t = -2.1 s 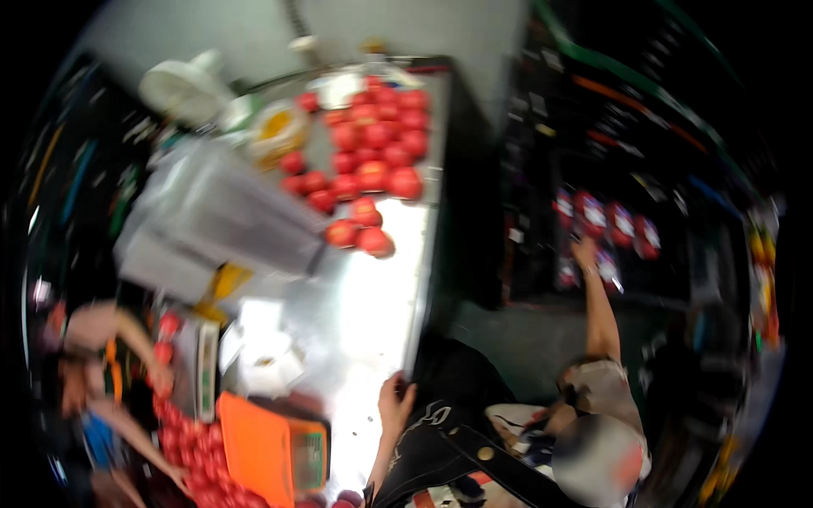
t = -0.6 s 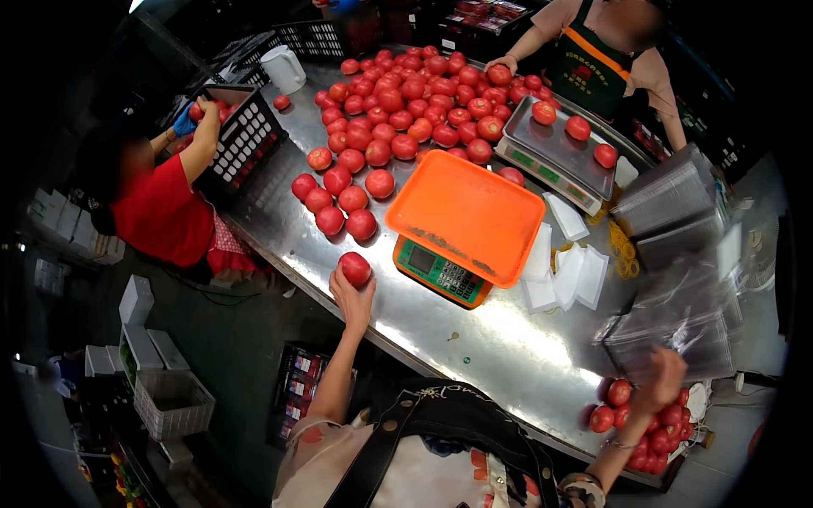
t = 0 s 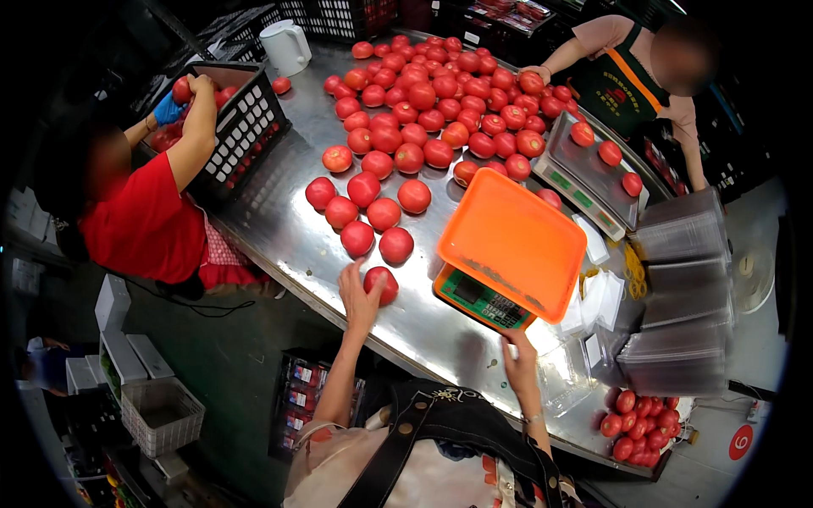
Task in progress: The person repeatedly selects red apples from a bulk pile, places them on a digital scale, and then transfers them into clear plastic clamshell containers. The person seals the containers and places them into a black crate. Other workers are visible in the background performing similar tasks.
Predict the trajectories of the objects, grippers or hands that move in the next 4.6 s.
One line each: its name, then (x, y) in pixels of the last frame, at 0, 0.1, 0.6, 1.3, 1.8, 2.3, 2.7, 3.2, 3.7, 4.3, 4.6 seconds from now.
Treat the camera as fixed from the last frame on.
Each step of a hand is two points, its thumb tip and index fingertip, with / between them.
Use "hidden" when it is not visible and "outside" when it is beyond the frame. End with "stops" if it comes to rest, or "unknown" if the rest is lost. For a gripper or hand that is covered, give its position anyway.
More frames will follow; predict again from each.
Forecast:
red tomato: (381, 286) (379, 289) (378, 289) (374, 282) (379, 295) (378, 300) (377, 296) (374, 296) (371, 288) (363, 281) (363, 281)
red tomato: (358, 239) (358, 239) (359, 247) (505, 222) stops
red tomato: hidden hidden hidden hidden (354, 126) (347, 124) (448, 165) (490, 196) stops
red tomato: hidden hidden hidden hidden (358, 143) (358, 143) (358, 143) (375, 147) (395, 152) (475, 227) (475, 227)
left hand: (383, 278)/(360, 256) (371, 261)/(349, 239) (372, 256)/(354, 229) (507, 241)/(513, 206) (362, 129)/(335, 118) (341, 114)/(349, 121) (454, 165)/(448, 160) (390, 145)/(386, 129) (408, 174)/(403, 137) (523, 351)/(526, 330) (536, 355)/(536, 339)
right hand: (502, 342)/(503, 335) (460, 333)/(461, 326) (370, 312)/(374, 274) (377, 306)/(384, 282) (382, 313)/(393, 283) (382, 312)/(393, 285) (382, 306)/(394, 282) (380, 303)/(391, 282) (380, 298)/(390, 279) (585, 293)/(588, 297) (588, 289)/(589, 291)

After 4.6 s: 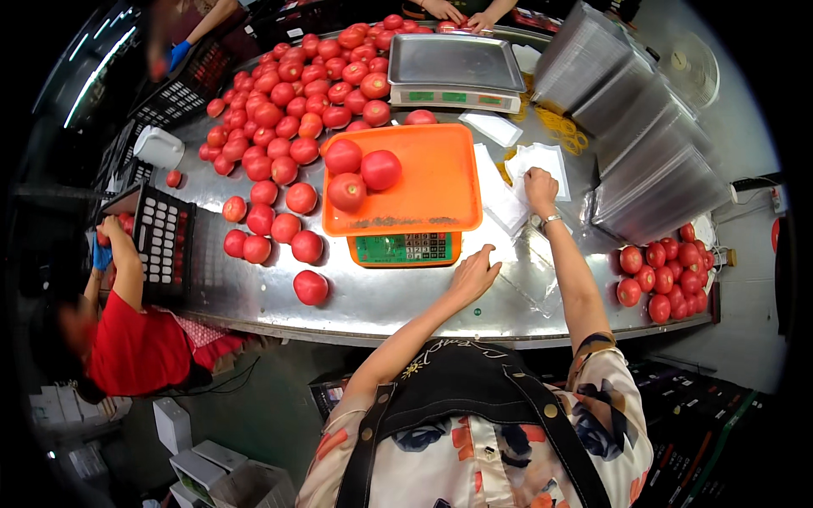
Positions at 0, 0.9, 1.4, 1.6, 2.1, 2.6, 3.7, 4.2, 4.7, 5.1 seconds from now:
red tomato: (380, 170) (380, 170) (380, 170) (380, 170) (380, 170) (380, 170) (384, 171) (543, 252) (542, 305) (537, 315)
red tomato: (347, 192) (347, 192) (347, 192) (347, 192) (347, 192) (347, 192) (352, 189) (425, 215) (526, 295) hidden
white absorbent pad: (536, 171) (527, 269) (537, 268) (537, 268) (536, 256) (542, 274) (542, 274) (542, 274) hidden hidden
left hand: (499, 265)/(492, 251) (443, 261)/(439, 249) (345, 210)/(313, 193) (316, 226)/(292, 213) (316, 212)/(294, 199) (311, 222)/(294, 210) (373, 199)/(341, 165) (437, 225)/(426, 198) (519, 308)/(537, 292) (519, 325)/(539, 296)
right hand: (526, 174)/(529, 175) (533, 272)/(533, 266) (427, 215)/(430, 189) (540, 265)/(542, 256) (532, 276)/(532, 271) (567, 258)/(569, 254) (401, 191)/(392, 158) (523, 272)/(544, 231) (531, 317)/(548, 285) (523, 334)/(548, 284)

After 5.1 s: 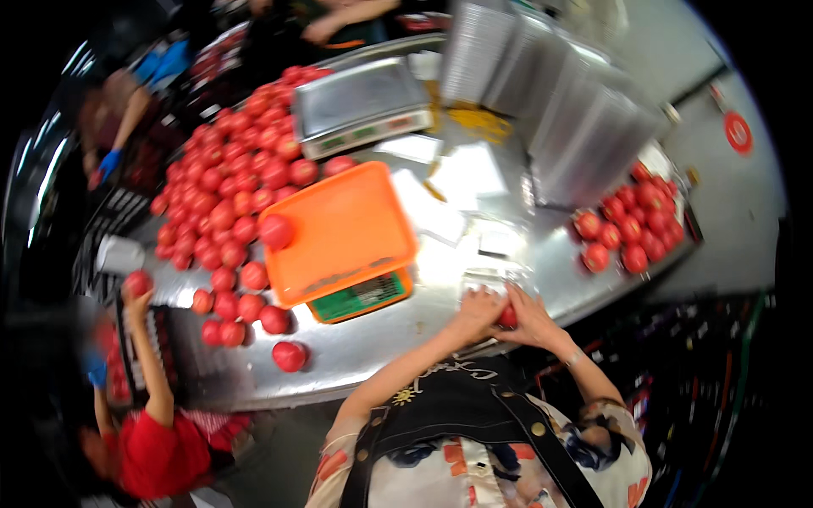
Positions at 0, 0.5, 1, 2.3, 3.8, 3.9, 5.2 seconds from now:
red tomato: (507, 314) (514, 309) (521, 305) hidden hidden hidden hidden
red tomato: (276, 232) (275, 234) (492, 252) hidden hidden hidden hidden
clear plastic clamshell container: (495, 273) (495, 273) (495, 273) (494, 301) (485, 271) (485, 271) (407, 374)
left hand: (493, 329)/(503, 296) (513, 315)/(518, 294) (505, 323)/(516, 295) (459, 319)/(453, 311) (442, 229)/(414, 218) (443, 228)/(416, 217) (386, 389)/(375, 366)
right hand: (498, 338)/(506, 283) (285, 250)/(275, 209) (491, 253)/(489, 229) (532, 306)/(529, 292) (426, 171)/(426, 172) (429, 182)/(430, 184) (423, 333)/(417, 335)

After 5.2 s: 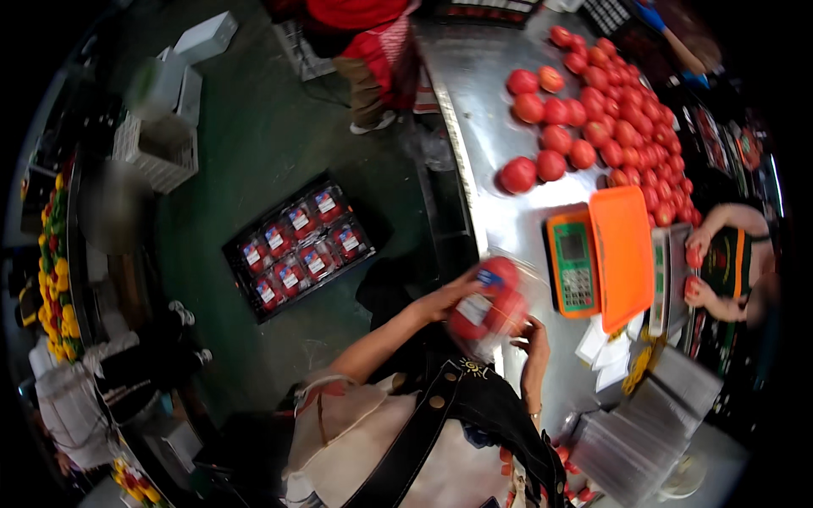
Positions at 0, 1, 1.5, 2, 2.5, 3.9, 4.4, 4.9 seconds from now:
clear plastic clamshell container: (486, 305) (344, 255) hidden hidden hidden hidden hidden hidden
clear plastic clamshell container: hidden hidden (621, 451) (640, 463) (544, 364) (563, 360) stops
large red tomato: hidden hidden (556, 88) (556, 88) (556, 88) (608, 279) (632, 268) (632, 268)
red tomato: hidden hidden hidden hidden hidden (619, 152) (621, 215) (621, 215)
left hand: (480, 285)/(488, 266) (371, 245)/(362, 239) (495, 184)/(485, 156) (488, 167)/(475, 142) (581, 90)/(582, 66) (623, 165)/(638, 148) (611, 247)/(631, 231) (538, 331)/(548, 320)
right hand: (541, 331)/(528, 319) (632, 413)/(651, 414) (643, 485)/(642, 484) (651, 504)/(655, 502) (513, 373)/(525, 367) (612, 265)/(644, 276) (617, 362)/(619, 369) (605, 369)/(603, 372)

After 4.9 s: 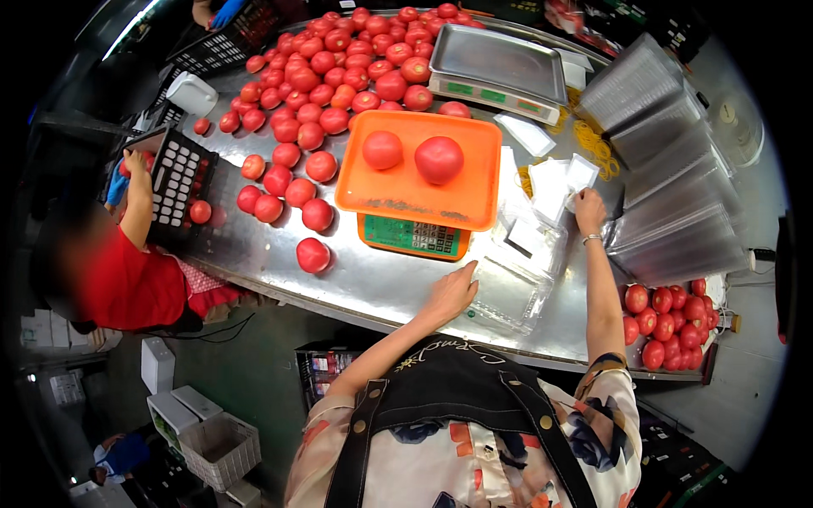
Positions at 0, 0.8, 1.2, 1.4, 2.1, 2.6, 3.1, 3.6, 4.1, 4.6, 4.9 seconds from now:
clear plastic clamshell container: (514, 271) (514, 271) (514, 271) (514, 271) (514, 271) (509, 295) (495, 300) (527, 304) stops
large red tomato: (438, 160) (438, 160) (460, 172) (524, 270) (526, 301) (528, 303) (510, 314) (524, 320) stops
red tomato: (382, 150) (382, 150) (391, 151) (454, 241) (494, 284) (490, 287) (477, 284) (525, 286) stops
white absorbent pad: (579, 178) (500, 291) (500, 291) (500, 291) hidden hidden hidden hidden hidden hidden hidden
yellow rubber band: hidden hidden hidden hidden hidden hidden hidden (514, 182) (525, 176) (523, 272) (528, 268)
left hand: (475, 283)/(472, 263) (382, 171)/(359, 134) (404, 170)/(390, 130) (460, 260)/(459, 218) (489, 302)/(491, 262) (463, 301)/(465, 289) (445, 294)/(453, 279) (495, 263)/(499, 245) (492, 251)/(489, 233) (504, 258)/(507, 271) (485, 299)/(487, 263)
right hand: (579, 193)/(582, 196) (481, 221)/(486, 201) (451, 197)/(463, 151) (508, 284)/(532, 250) (585, 270)/(570, 258) (537, 332)/(541, 318) (539, 307)/(536, 308) (520, 173)/(519, 172) (528, 167)/(527, 163) (542, 271)/(535, 279) (561, 275)/(561, 270)

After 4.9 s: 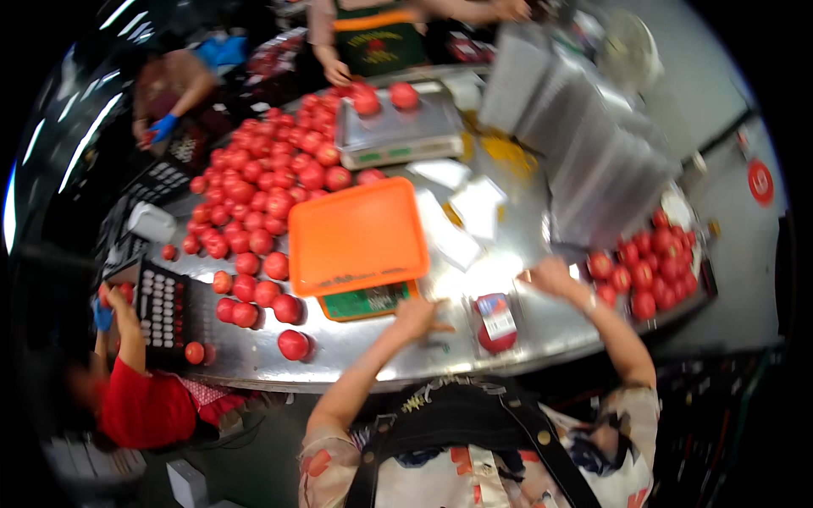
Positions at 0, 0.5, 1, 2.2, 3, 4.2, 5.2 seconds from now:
clear plastic clamshell container: (495, 321) (473, 332) (635, 440) (630, 430) hidden hidden hidden
large red tomato: (498, 335) (481, 354) (619, 448) hidden hidden hidden hidden
red tomato: (492, 307) (473, 310) (649, 432) hidden hidden hidden hidden
clear plastic clamshell container: hidden hidden hidden hidden (609, 189) (556, 203) (458, 258)
red tomato: hidden hidden hidden hidden (233, 252) (233, 252) (415, 240)
left hand: (454, 332)/(446, 301) (461, 321)/(446, 294) (505, 352)/(514, 332) (503, 384)/(509, 352) (406, 350)/(404, 336) (239, 276)/(233, 248) (307, 212)/(300, 190)
right hand: (514, 282)/(514, 278) (498, 319)/(496, 302) (639, 443)/(659, 449) (645, 413)/(651, 412) (647, 145)/(647, 150) (536, 253)/(532, 247) (366, 250)/(360, 214)

